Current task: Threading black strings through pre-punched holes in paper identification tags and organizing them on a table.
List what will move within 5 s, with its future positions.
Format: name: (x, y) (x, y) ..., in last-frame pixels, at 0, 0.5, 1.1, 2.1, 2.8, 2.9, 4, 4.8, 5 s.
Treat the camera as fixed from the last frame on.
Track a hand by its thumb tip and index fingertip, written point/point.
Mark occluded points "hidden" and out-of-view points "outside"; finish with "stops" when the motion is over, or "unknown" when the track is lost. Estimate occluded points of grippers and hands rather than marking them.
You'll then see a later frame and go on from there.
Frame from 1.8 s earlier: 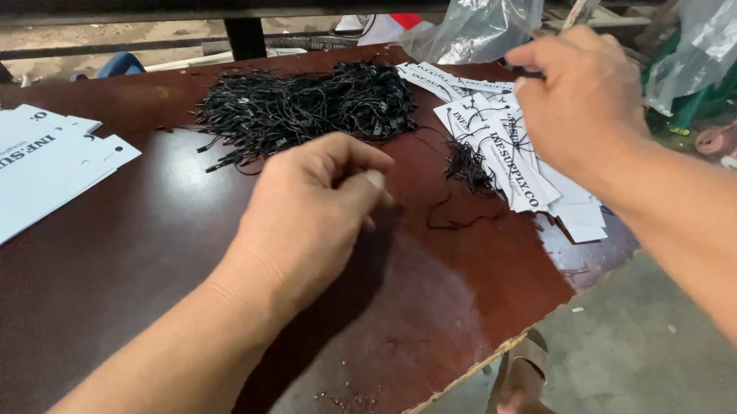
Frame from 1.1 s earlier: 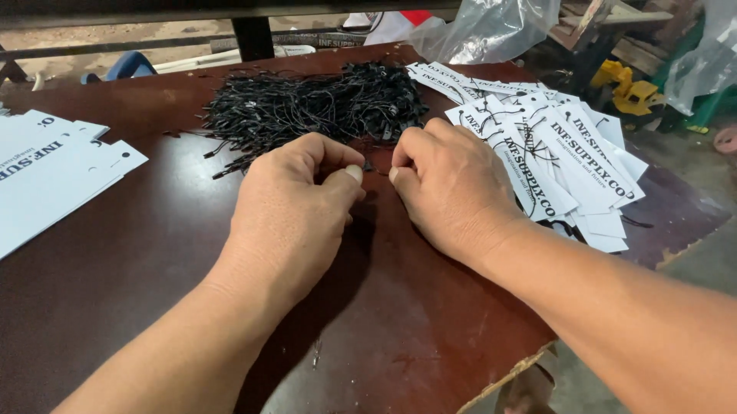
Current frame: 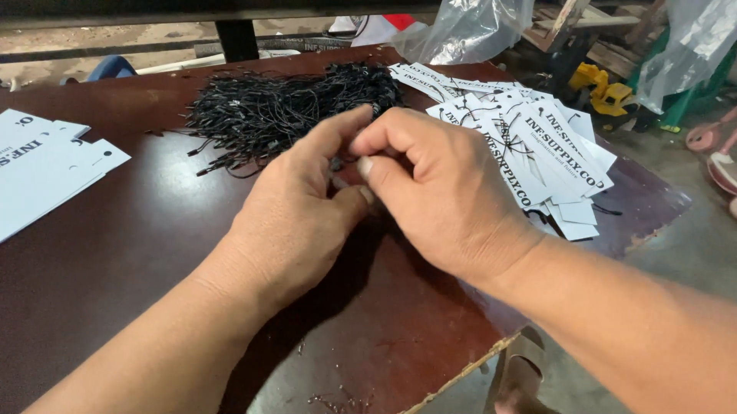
black tag string: (349, 162) (393, 172) (368, 197) (348, 169) (368, 155) (362, 151) (367, 183) (366, 168) (356, 171)
left hand: (366, 193)/(369, 108) (350, 181)/(363, 174) (352, 159)/(357, 145) (333, 139)/(353, 90) (346, 133)/(353, 75) (323, 140)/(336, 103) (314, 146)/(331, 133) (324, 183)/(374, 149) (328, 155)/(366, 120)
right hand: (372, 164)/(357, 161) (442, 178)/(428, 176) (368, 212)/(381, 218) (361, 168)/(357, 186) (366, 150)/(365, 158) (388, 135)/(374, 150) (421, 141)/(418, 113) (371, 186)/(354, 167) (360, 187)/(344, 173)

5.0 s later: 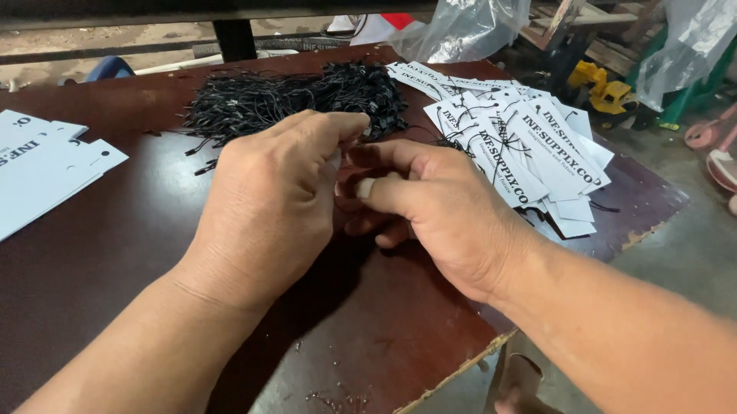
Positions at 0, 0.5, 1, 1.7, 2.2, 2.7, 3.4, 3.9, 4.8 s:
black tag string: (350, 173) (352, 173) (382, 180) (369, 185) (363, 187) (362, 181) (369, 183) (381, 173) (376, 164)
left hand: (322, 157)/(360, 122) (329, 164)/(352, 142) (352, 190)/(401, 117) (363, 169)/(378, 152) (353, 180)/(361, 177) (350, 168)/(360, 159) (365, 155)/(374, 139) (379, 182)/(379, 190) (379, 171)/(379, 181)
right hand: (354, 189)/(339, 175) (366, 178)/(355, 186) (377, 189)/(363, 161) (359, 175)/(371, 195) (366, 184)/(363, 198) (365, 182)/(356, 196) (377, 182)/(362, 172) (402, 166)/(380, 159) (381, 159)/(375, 151)

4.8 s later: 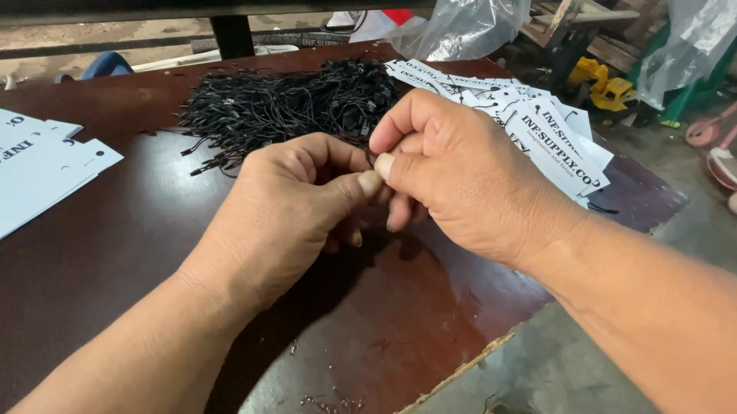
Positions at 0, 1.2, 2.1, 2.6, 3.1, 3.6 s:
black tag string: (375, 168) (371, 178) (374, 156) (371, 167) (364, 163) (353, 164)
left hand: (379, 175)/(379, 185) (365, 181)/(359, 197) (358, 154)/(382, 139) (368, 162)/(367, 163) (369, 159)/(370, 187) (355, 140)/(343, 184)
right hand: (381, 164)/(375, 155) (383, 176)/(371, 167) (378, 167)/(358, 137) (382, 169)/(362, 145) (371, 164)/(370, 149) (353, 171)/(360, 176)

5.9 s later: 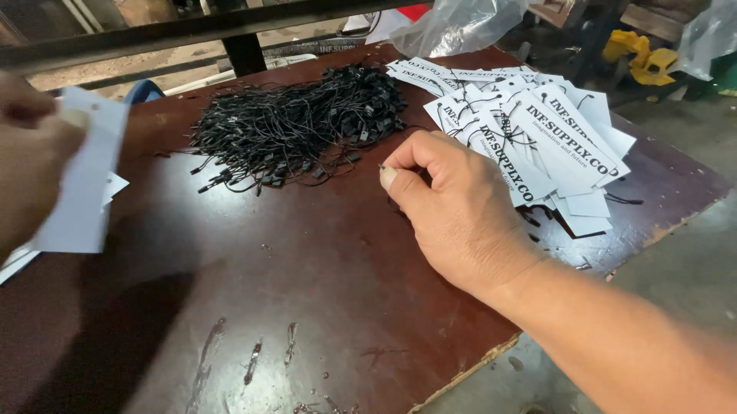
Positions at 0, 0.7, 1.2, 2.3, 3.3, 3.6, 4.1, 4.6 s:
white printed paper tag: (83, 170) (349, 225) (355, 230) (371, 216) (404, 175) (436, 129) (558, 133) (538, 145)
black tag string: (382, 169) (373, 183) (383, 170) (351, 154) (410, 141) (434, 97) (527, 122) (512, 127)
left hand: (83, 148)/(91, 150) (338, 200)/(366, 171) (364, 177)/(390, 175) (303, 142)/(300, 157) (282, 145)/(268, 162) (325, 173)/(321, 194) (390, 221)/(400, 213) (330, 188)/(343, 172)
right hand: (393, 175)/(395, 191) (384, 189)/(385, 201) (390, 176)/(397, 193) (400, 176)/(416, 197) (441, 144)/(451, 171) (467, 87)/(473, 111) (562, 54)/(542, 50) (363, 174)/(349, 163)

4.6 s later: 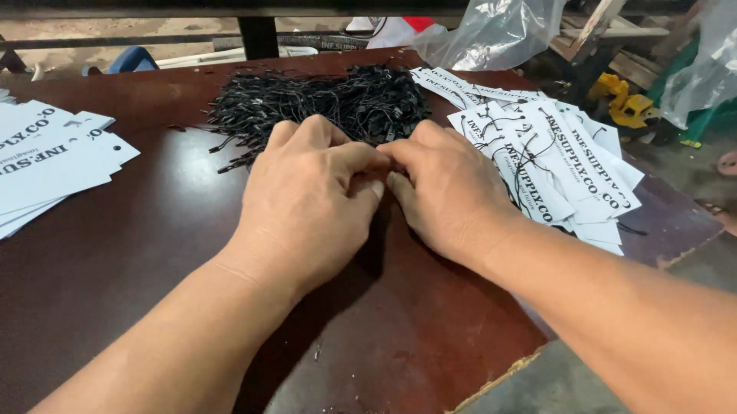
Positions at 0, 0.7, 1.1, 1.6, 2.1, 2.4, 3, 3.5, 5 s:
black tag string: hidden hidden hidden (409, 172) (424, 164) (396, 168) (404, 157) (389, 158) (396, 167)
left hand: (369, 179)/(379, 166) (366, 199)/(355, 182) (367, 199)/(355, 181) (374, 201)/(360, 129) (390, 177)/(398, 173) (372, 171)/(378, 172) (359, 168)/(365, 164) (330, 147)/(334, 156) (370, 175)/(391, 162)
right hand: (396, 170)/(381, 157) (400, 176)/(414, 180) (402, 173)/(418, 183) (429, 169)/(443, 168) (461, 156)/(460, 149) (423, 179)/(420, 141) (442, 163)/(434, 180) (451, 159)/(438, 169) (417, 183)/(418, 155)

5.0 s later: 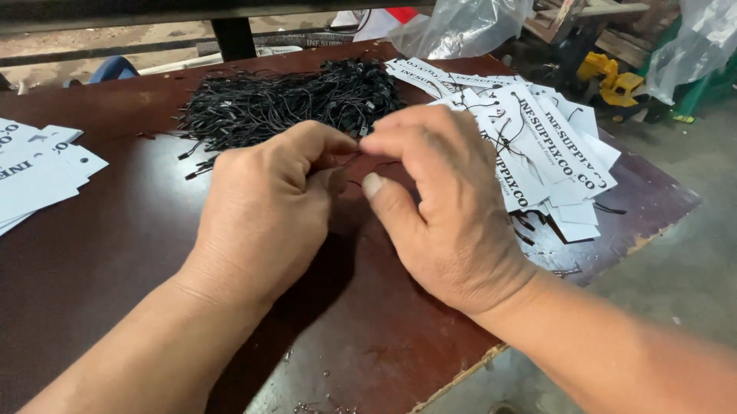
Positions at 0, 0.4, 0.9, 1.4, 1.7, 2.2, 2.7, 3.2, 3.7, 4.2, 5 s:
black tag string: (357, 161) (356, 189) (365, 187) (371, 182) (373, 185) (370, 193) (378, 182) (377, 185) (375, 187) (376, 188) (381, 183)
white printed paper tag: (35, 182) (35, 182) (35, 182) (35, 182) (35, 182) (35, 182) outside outside outside outside (0, 192)
left hand: (334, 172)/(355, 156) (346, 180)/(372, 138) (274, 157)/(286, 146) (85, 213)/(37, 187) (75, 205)/(54, 207) (49, 210)/(32, 217) (51, 203)/(16, 191) (18, 180)/(4, 207) (24, 177)/(18, 188) (3, 178)/(9, 189) (2, 179)/(3, 184)
right hand: (375, 176)/(374, 148) (363, 196)/(365, 192) (374, 191)/(378, 206) (379, 188)/(384, 204) (384, 189)/(389, 207) (382, 197)/(391, 212) (390, 186)/(397, 203) (388, 187)/(394, 203) (387, 187)/(393, 203) (389, 192)/(392, 205) (393, 184)/(397, 201)

